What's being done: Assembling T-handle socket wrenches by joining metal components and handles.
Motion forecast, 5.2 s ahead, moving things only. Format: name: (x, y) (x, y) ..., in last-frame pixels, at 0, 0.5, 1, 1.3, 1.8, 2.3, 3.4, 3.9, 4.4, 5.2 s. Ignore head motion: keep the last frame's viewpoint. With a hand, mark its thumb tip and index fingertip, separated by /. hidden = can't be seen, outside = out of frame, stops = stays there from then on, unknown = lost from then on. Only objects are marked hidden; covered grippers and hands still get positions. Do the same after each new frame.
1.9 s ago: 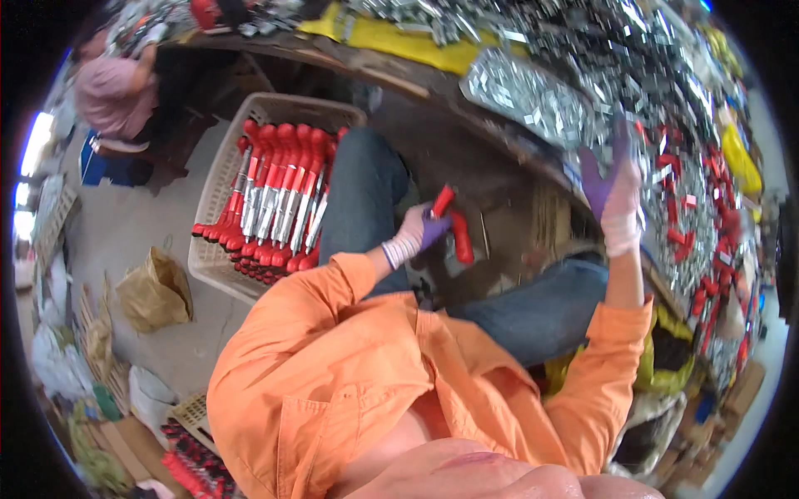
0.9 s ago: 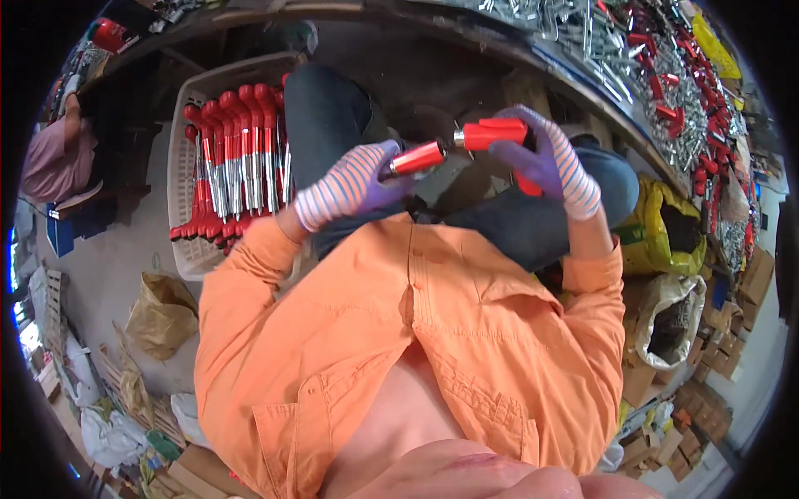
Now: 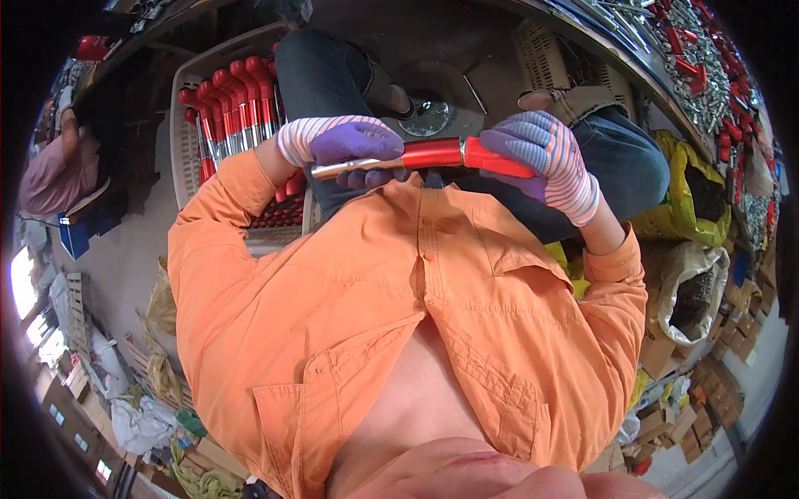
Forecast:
chrome wrench shaft with red sleeve: (393, 160) (390, 158) (400, 160) (434, 126) (436, 111) (441, 91) (428, 66) (416, 76) (422, 73) (400, 97)
red plastic wrench handle: (502, 160) (496, 164) (509, 176) (539, 158) (541, 131) (549, 103) (528, 115) (515, 117) (518, 112) (487, 89)
left hand: (401, 151)/(398, 179) (399, 161)/(394, 179) (395, 192)/(372, 184) (439, 156)/(432, 140) (428, 121)/(428, 107) (433, 103)/(437, 83) (414, 61)/(407, 56) (409, 78)/(408, 70) (412, 86)/(417, 68) (415, 103)/(411, 90)
right hand: (495, 172)/(486, 137) (485, 178)/(473, 144) (518, 185)/(490, 178) (524, 171)/(520, 133) (520, 147)/(517, 110) (530, 114)/(530, 90) (521, 80)/(501, 92) (500, 101)/(498, 99) (512, 91)/(504, 94) (681, 69)/(682, 62)

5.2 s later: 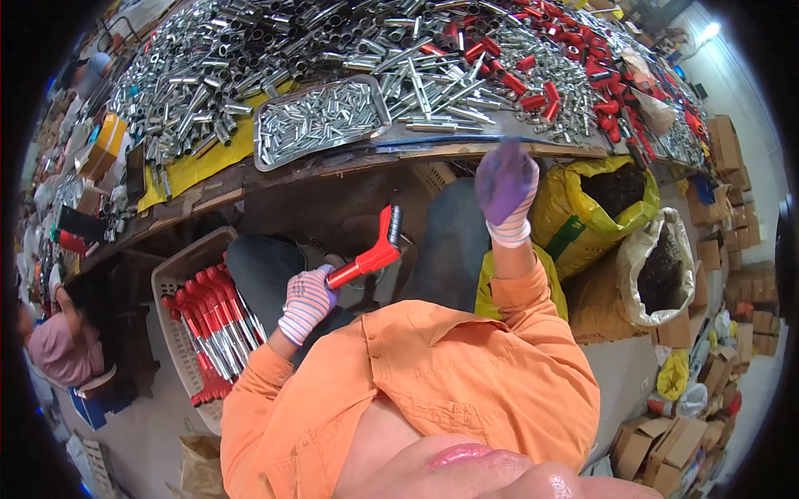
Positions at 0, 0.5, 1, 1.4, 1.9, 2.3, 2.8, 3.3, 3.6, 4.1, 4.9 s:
chrome wrench shaft with red sleeve: (326, 282) (333, 292) (334, 293) (336, 302) (310, 238) (292, 165) (308, 160) (335, 174) (317, 195) (305, 179) (367, 205)
red plastic wrench handle: (385, 246) (393, 266) (398, 277) (391, 277) (386, 247) (323, 214) hidden hidden hidden hidden hidden
left hand: (337, 283)/(331, 272) (340, 295)/(336, 283) (333, 299)/(335, 288) (355, 312)/(345, 305) (297, 222)/(312, 222) (315, 156)/(311, 170) (328, 153)/(319, 163) (340, 180)/(333, 169) (336, 187)/(332, 175) (321, 176)/(319, 174) (364, 218)/(365, 211)
right hand: (491, 152)/(488, 145) (499, 169)/(493, 149) (480, 215)/(462, 218) (384, 278)/(386, 269) (383, 253)/(372, 227) (485, 144)/(465, 143) (466, 116)/(464, 120) (173, 159)/(166, 157) (168, 152)/(172, 150) (504, 65)/(509, 64) (392, 177)/(386, 171)

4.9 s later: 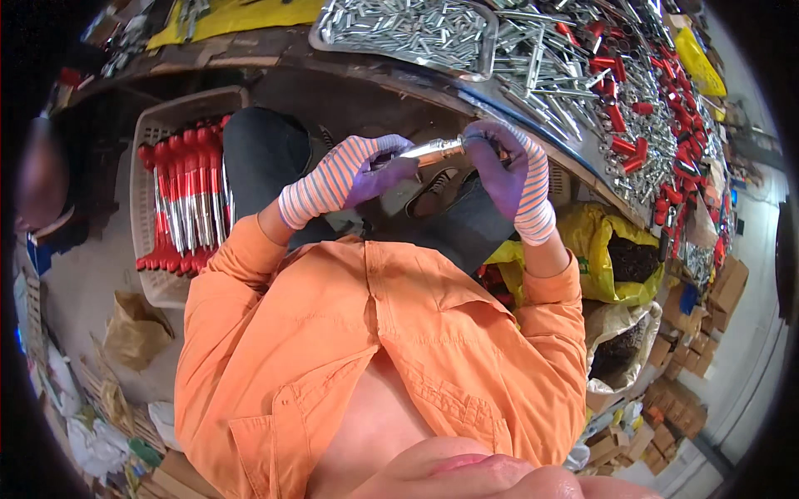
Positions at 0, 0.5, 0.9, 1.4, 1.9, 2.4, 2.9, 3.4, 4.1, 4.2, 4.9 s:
chrome wrench shaft with red sleeve: (422, 153) (391, 208) (383, 188) (397, 180) (421, 195) (392, 209) (306, 136) (369, 189) (372, 180) (368, 179) (375, 173)
red plastic wrench handle: hidden (275, 206) (264, 211) (273, 203) (295, 223) (327, 250) (358, 220) (402, 207) (403, 190) (389, 185) (401, 179)
left hand: (412, 168)/(415, 157) (390, 216)/(393, 202) (384, 200)/(381, 188) (393, 195)/(393, 179) (420, 210)/(421, 206) (419, 206)/(429, 208) (270, 109)/(292, 94) (391, 186)/(390, 184) (391, 191)/(391, 188) (385, 170)/(383, 169) (377, 155)/(380, 159)
right hand: (470, 143)/(466, 132) (407, 220)/(375, 151) (446, 174)/(445, 128) (450, 193)/(460, 151) (446, 177)/(449, 157) (450, 166)/(426, 164) (349, 236)/(361, 181) (382, 198)/(383, 195) (382, 198)/(401, 178) (368, 189)/(395, 174) (394, 187)/(396, 185)

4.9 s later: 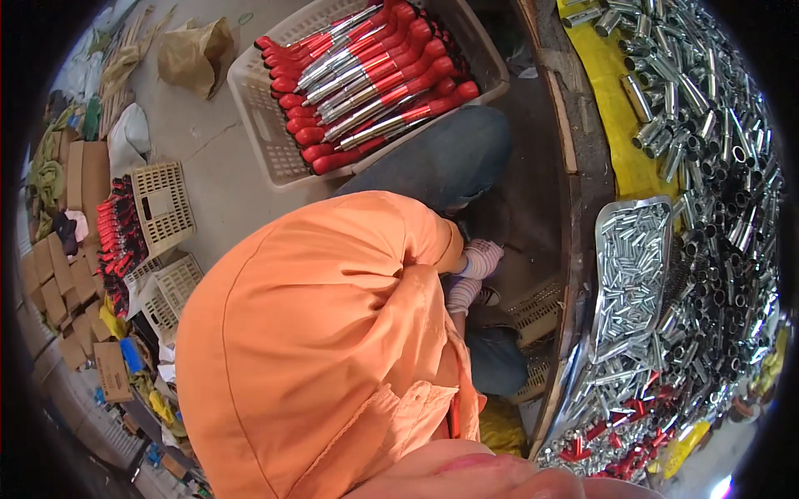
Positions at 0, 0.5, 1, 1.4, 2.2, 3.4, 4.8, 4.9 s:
chrome wrench shaft with red sleeve: (481, 271) (493, 292) (381, 20) (374, 37) hidden hidden hidden hidden
red plastic wrench handle: (484, 298) (497, 324) outside (407, 11) hidden hidden hidden hidden
left hand: (493, 249)/(490, 253) (508, 280)/(519, 268) (391, 20)/(389, 14) (381, 32)/(375, 32) (445, 103)/(449, 79) (428, 39)/(426, 21) (597, 321)/(623, 326) (582, 332)/(611, 341)
right hand: (470, 278)/(472, 278) (478, 321)/(489, 313) (497, 316)/(499, 299) (469, 259)/(475, 258) (460, 262)/(465, 261) (456, 271)/(463, 274) (625, 428)/(628, 422) (615, 409)/(618, 411)

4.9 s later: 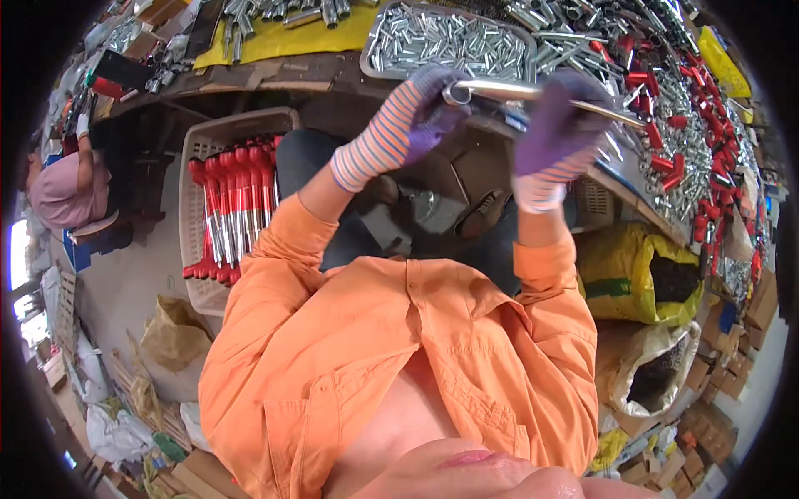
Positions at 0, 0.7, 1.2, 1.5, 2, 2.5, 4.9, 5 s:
slim steel rod: (543, 94) (439, 215) (391, 172) (436, 209) (398, 177) (422, 199) (420, 195) (412, 198)
short chrome sleeve: (458, 94) (415, 189) hidden hidden hidden hidden hidden hidden
left hand: (449, 106)/(456, 76) (427, 196)/(429, 185) (394, 186)/(389, 190) (426, 220)/(419, 223) (387, 194)/(387, 193) (414, 214)/(418, 214) (412, 207)/(408, 203) (412, 206)/(409, 200)
right hand: (548, 78)/(556, 75) (441, 235)/(443, 212) (531, 193)/(528, 189) (615, 281)/(620, 277) (641, 339)/(647, 336) (661, 390)/(655, 389) outside outside

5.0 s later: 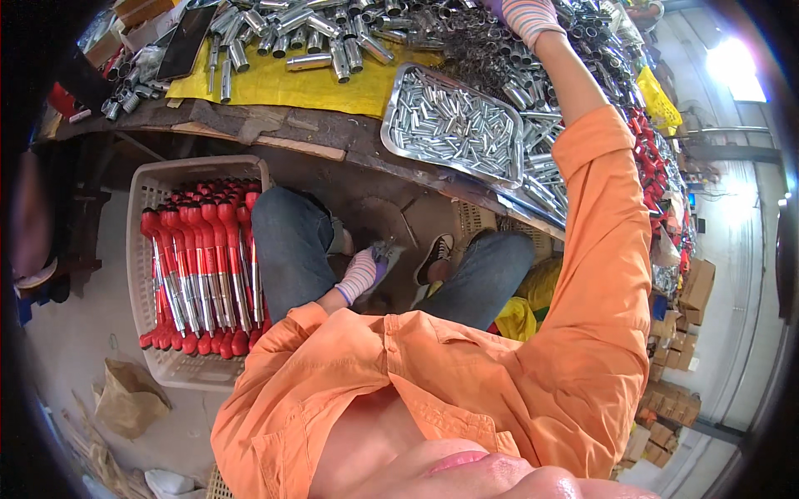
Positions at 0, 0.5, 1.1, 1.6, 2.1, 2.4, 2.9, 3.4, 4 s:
slim steel rod: (381, 251) (384, 257) (375, 256) (402, 259) (412, 259) (378, 247) (368, 231) (418, 274) (424, 299)
chrome socket tube: hidden hidden hidden hidden hidden hidden (492, 116) (473, 259) (443, 290)
left hand: (383, 260)/(377, 252) (382, 272)/(375, 266) (381, 259)/(378, 253) (399, 270)/(394, 256) (408, 270)/(403, 247) (378, 265)/(372, 246) (369, 246)/(366, 232) (416, 288)/(408, 271) (445, 316)/(431, 292)
right hand: outside (508, 41)/(505, 31) (532, 55)/(530, 51) (468, 245)/(465, 234) (445, 249)/(443, 222) outside (522, 135)/(515, 117) (504, 256)/(494, 250) (462, 263)/(450, 275)

